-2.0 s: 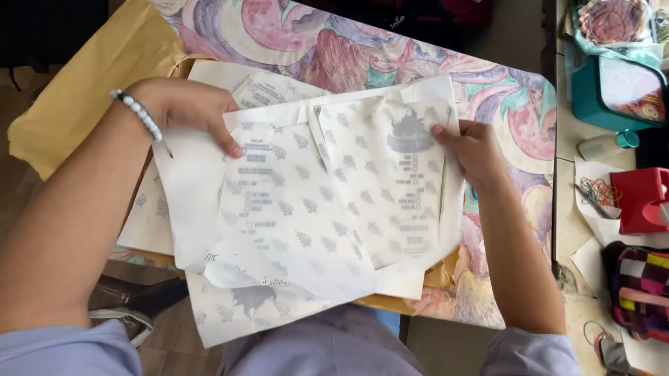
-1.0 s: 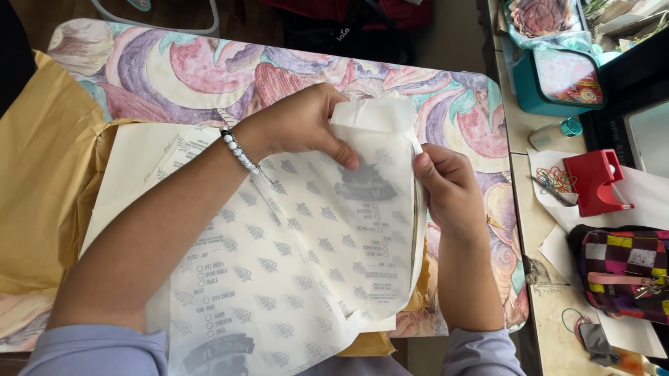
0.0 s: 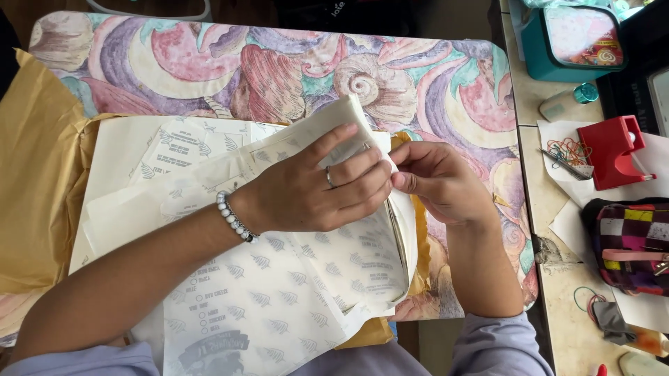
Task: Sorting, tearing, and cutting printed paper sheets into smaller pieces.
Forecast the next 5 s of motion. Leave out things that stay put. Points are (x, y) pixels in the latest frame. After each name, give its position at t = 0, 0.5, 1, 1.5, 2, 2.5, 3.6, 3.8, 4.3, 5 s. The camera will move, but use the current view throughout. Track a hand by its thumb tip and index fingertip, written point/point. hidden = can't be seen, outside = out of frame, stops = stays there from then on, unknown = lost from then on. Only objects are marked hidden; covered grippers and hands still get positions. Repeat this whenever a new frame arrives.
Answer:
stack of printed white paper sheets: (277, 251) (280, 264) (286, 258) (282, 255) (282, 255) (291, 239) (289, 244) (281, 244) (296, 237) (296, 238)
left hand: (377, 184)/(384, 183) (381, 223)/(382, 207) (377, 209)/(383, 194) (367, 213)/(376, 203) (381, 215)/(384, 208) (395, 188)/(373, 69) (353, 217)/(373, 204) (334, 225)/(358, 213) (379, 189)/(378, 178) (384, 173)/(396, 159)
right hand: (394, 179)/(386, 174) (391, 174)/(384, 172) (384, 181)/(377, 175) (380, 184)/(376, 184) (385, 169)/(380, 165) (403, 191)/(391, 156) (391, 229)/(384, 206) (382, 242)/(367, 216) (401, 218)/(394, 198) (405, 205)/(412, 181)

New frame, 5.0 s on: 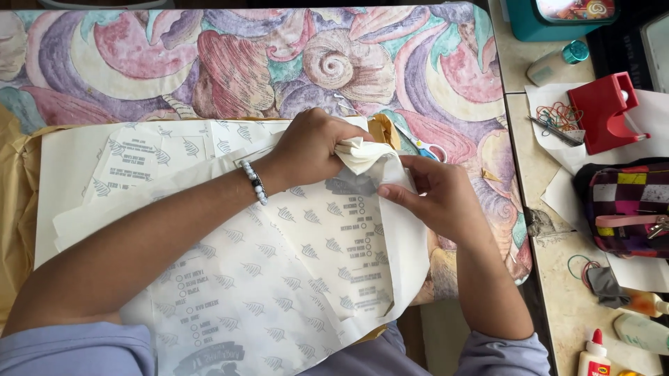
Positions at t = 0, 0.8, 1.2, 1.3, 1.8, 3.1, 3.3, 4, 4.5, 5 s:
stack of printed white paper sheets: (272, 240) (265, 246) (266, 247) (265, 247) (275, 252) (270, 263) (268, 264) (264, 261) stops
left hand: (360, 162)/(371, 145) (350, 187)/(359, 162) (349, 188)/(353, 161) (360, 178)/(364, 145) (393, 196)/(394, 190) (382, 186)/(387, 186) (382, 190)/(380, 187) (385, 198)/(377, 192) (369, 210)/(351, 213) (378, 215)/(363, 213)
right hand: (384, 195)/(390, 167) (376, 208)/(378, 196) (378, 206)/(380, 199) (385, 203)/(387, 195) (395, 201)/(385, 184) (387, 211)/(378, 201) (380, 212)/(377, 198) (375, 221)/(373, 207) (363, 224)/(357, 212) (367, 224)/(358, 213)

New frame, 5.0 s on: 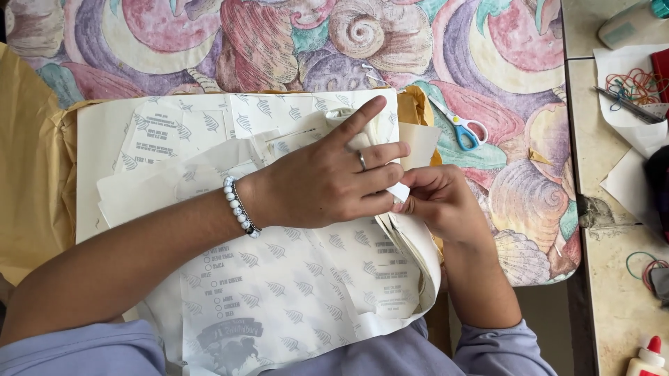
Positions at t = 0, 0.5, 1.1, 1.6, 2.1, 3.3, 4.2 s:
stack of printed white paper sheets: (277, 242) (282, 244) (286, 246) (284, 249) (289, 245) (292, 227) (297, 244)
left hand: (401, 196)/(384, 194) (409, 189)/(383, 184) (405, 206)/(393, 210) (411, 193)/(394, 191) (400, 205)/(381, 206) (419, 162)/(423, 147) (430, 194)/(402, 147)
right hand: (390, 206)/(381, 193) (402, 196)/(408, 182) (400, 208)/(389, 192) (407, 195)/(410, 184) (422, 200)/(402, 187) (494, 221)/(431, 205) (452, 283)/(444, 267)

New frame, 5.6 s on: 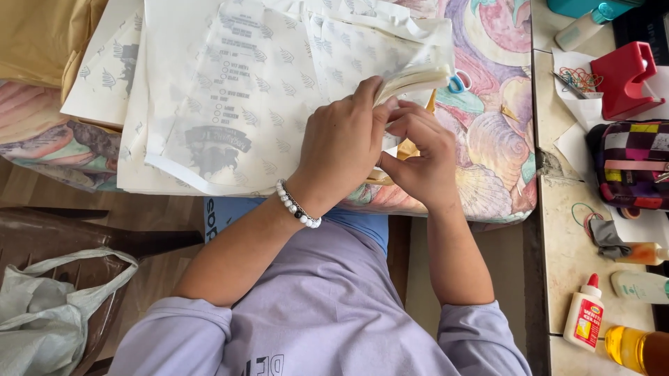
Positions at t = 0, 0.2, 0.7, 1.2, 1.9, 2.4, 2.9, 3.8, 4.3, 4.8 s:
stack of printed white paper sheets: (282, 89) (285, 88) (286, 93) (286, 91) (291, 94) (280, 88) (277, 91) (293, 93) (289, 99) (286, 107)
left hand: (392, 103)/(378, 83) (377, 106)/(375, 96) (346, 122)/(343, 94) (351, 120)/(365, 125) (386, 142)/(391, 109) (388, 152)/(377, 158) (382, 205)/(357, 156) (365, 143)/(356, 156) (359, 142)/(351, 162) (342, 144)/(339, 170)
right hand: (360, 147)/(391, 142) (355, 158)/(392, 154) (353, 160)/(382, 168) (352, 160)/(381, 166) (378, 193)/(420, 168) (390, 161)/(358, 117) (411, 151)/(408, 162) (359, 170)/(385, 143) (352, 164)/(371, 157) (345, 165)/(365, 160)

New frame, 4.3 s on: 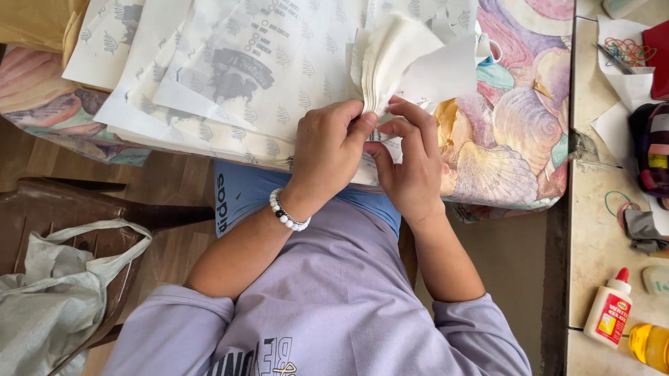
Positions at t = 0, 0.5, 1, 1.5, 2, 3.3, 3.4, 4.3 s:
stack of printed white paper sheets: (298, 63) (295, 72) (291, 71) (288, 67) (291, 71) (294, 75) (296, 77) (300, 68)
left hand: (373, 113)/(364, 136) (354, 114)/(350, 144) (367, 119)/(366, 129) (377, 122)/(360, 122) (361, 118)/(353, 130) (366, 118)/(361, 143) (363, 117)/(360, 144) (412, 142)/(360, 131)
right hand: (365, 137)/(386, 130) (357, 138)/(379, 133) (362, 140)/(394, 112) (366, 127)/(389, 116) (359, 136)/(375, 111) (363, 151)/(362, 153) (362, 152)/(362, 153) (389, 128)/(388, 156)

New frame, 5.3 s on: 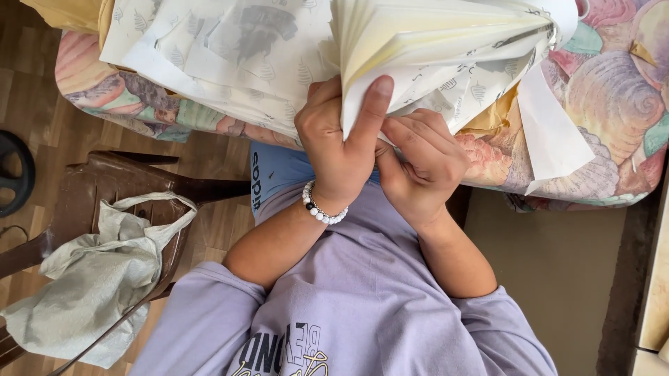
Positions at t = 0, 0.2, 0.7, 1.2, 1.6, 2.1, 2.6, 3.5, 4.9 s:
stack of printed white paper sheets: (314, 47) (315, 43) (314, 46) (310, 47) (295, 42) (304, 44) (302, 27) (309, 37) (324, 39)
left hand: (382, 82)/(371, 127) (384, 83)/(374, 119) (405, 130)/(365, 130) (421, 146)/(375, 145) (362, 198)/(365, 132) (356, 200)/(351, 159) (406, 177)/(363, 114) (378, 126)/(357, 146) (383, 142)/(363, 147)
right hand: (383, 128)/(380, 135) (364, 126)/(372, 129) (392, 126)/(401, 157) (408, 182)/(434, 152) (409, 156)/(323, 105) (402, 159)/(408, 177) (404, 106)/(394, 119) (418, 100)/(392, 118) (510, 146)/(542, 128)

